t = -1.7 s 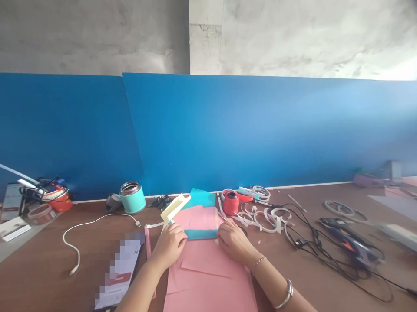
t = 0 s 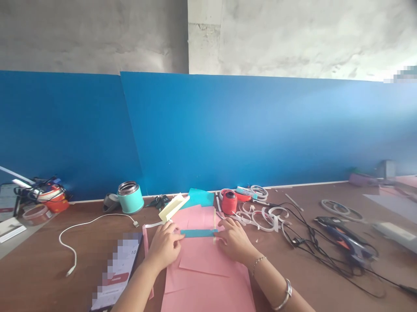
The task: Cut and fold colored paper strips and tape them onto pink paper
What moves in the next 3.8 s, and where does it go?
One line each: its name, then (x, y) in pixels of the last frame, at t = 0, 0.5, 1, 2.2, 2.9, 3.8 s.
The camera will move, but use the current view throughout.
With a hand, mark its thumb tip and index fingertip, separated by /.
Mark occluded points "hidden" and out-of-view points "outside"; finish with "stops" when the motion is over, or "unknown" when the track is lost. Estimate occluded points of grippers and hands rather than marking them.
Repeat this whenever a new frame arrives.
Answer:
teal creased paper sheet: (197, 233) (200, 232) (201, 233) (199, 232) (198, 234) (195, 222)
left hand: (176, 239)/(186, 239) (183, 234)/(186, 239) (182, 231)/(183, 236) (173, 239)/(189, 236) (186, 247)/(196, 235) (203, 221)/(202, 229)
right hand: (221, 238)/(215, 238) (219, 233)/(217, 239) (220, 228)/(219, 234) (230, 236)/(218, 234) (213, 239)/(207, 239) (212, 231)/(209, 233)

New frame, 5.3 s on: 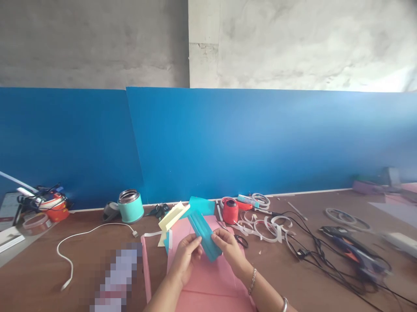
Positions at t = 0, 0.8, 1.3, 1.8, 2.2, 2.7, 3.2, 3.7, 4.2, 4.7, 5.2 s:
teal creased paper sheet: (205, 236) (202, 240) (204, 239) (207, 244) (207, 241) (204, 241) (206, 244) (209, 264) (204, 234) (205, 244) (193, 234)
left hand: (203, 237)/(204, 240) (204, 237)/(201, 239) (202, 235)/(199, 237) (199, 232)/(199, 236) (201, 237)/(198, 236) (200, 237)/(198, 236) (196, 232)/(196, 238) (202, 245)/(204, 238) (178, 225)/(188, 220) (201, 236)/(201, 246) (187, 232)/(187, 236)
right hand: (211, 234)/(214, 243) (208, 239)/(212, 248) (210, 236)/(216, 245) (211, 239)/(211, 242) (211, 236)/(215, 242) (210, 237)/(210, 244) (215, 243)/(210, 237) (218, 235)/(216, 238) (223, 226)/(227, 235) (215, 235)/(213, 231) (236, 236)/(236, 236)

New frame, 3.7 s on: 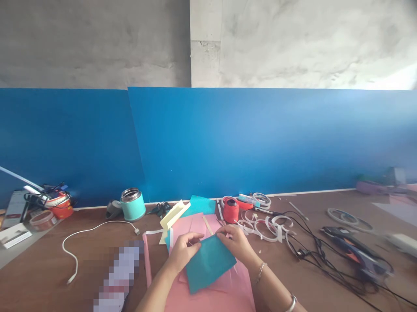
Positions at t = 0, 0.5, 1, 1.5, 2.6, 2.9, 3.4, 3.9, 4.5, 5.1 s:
teal creased paper sheet: (210, 263) (205, 233) (206, 242) (193, 232) (203, 238) (209, 243) (211, 242) (200, 232) (179, 221) (182, 223)
black-handled scissors: (235, 236) (235, 236) (233, 236) (231, 235) (226, 223) (224, 226) (232, 219) (222, 228) (210, 251) (208, 251)
left hand: (202, 244)/(205, 237) (179, 224)/(189, 218) (202, 235)/(202, 245) (188, 231)/(188, 235) (199, 238)/(200, 231) (205, 241)/(206, 236) (207, 236)/(210, 241) (195, 229)/(198, 233) (173, 222)/(169, 239) (176, 223)/(173, 238)
right hand: (219, 234)/(217, 237) (223, 225)/(227, 234) (216, 234)/(214, 230) (236, 235)/(236, 235) (220, 227)/(223, 223) (216, 232)/(220, 224) (223, 227)/(225, 220) (213, 239)/(217, 230) (204, 262)/(206, 254) (201, 258)/(205, 255)

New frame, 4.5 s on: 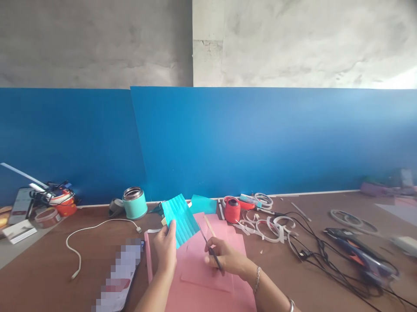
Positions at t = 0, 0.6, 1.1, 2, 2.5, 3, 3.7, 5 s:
left hand: (175, 221)/(171, 238) (177, 222)/(174, 237) (177, 222)/(176, 236) (178, 221)/(178, 234) (178, 221)/(179, 233) (177, 221)/(177, 235) (178, 222)/(179, 234) (177, 222)/(175, 237)

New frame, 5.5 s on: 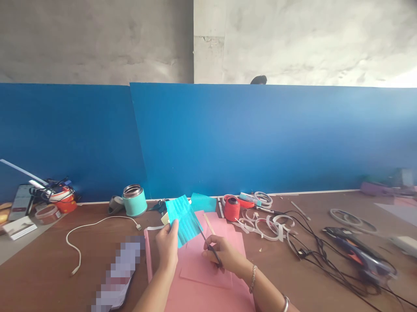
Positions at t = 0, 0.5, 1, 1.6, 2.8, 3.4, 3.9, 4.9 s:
teal creased paper sheet: (184, 222) (184, 222) (184, 221) (183, 222) (190, 223) (190, 223) (190, 223) (193, 225)
left hand: (177, 220)/(175, 234) (177, 219)/(174, 234) (177, 219)/(176, 234) (178, 220)/(174, 234) (183, 221)/(182, 232) (184, 221)/(184, 229) (183, 221)/(182, 232) (188, 222)/(189, 231)
right hand: (204, 254)/(207, 252) (204, 255)/(207, 251) (205, 255)/(207, 251) (205, 255)/(208, 251) (204, 249)/(206, 246) (204, 250)/(207, 248) (205, 249)/(208, 249) (205, 245)/(214, 241)

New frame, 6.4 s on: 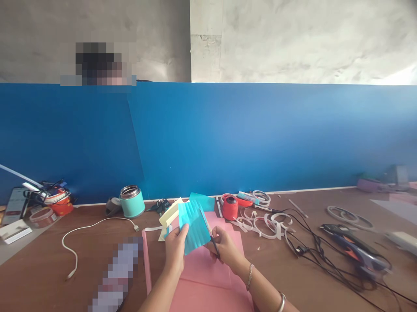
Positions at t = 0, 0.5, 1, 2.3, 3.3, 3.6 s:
teal creased paper sheet: (195, 227) (196, 227) (197, 229) (200, 230) stops
left hand: (189, 223)/(192, 225) (190, 224)/(192, 226) (192, 225)/(193, 231) (194, 226)/(197, 233) (197, 228)/(198, 236) (197, 228)/(200, 236)
right hand: (206, 245)/(215, 240) (208, 244)/(215, 238) (213, 245)/(216, 237) (214, 242)/(217, 236) stops

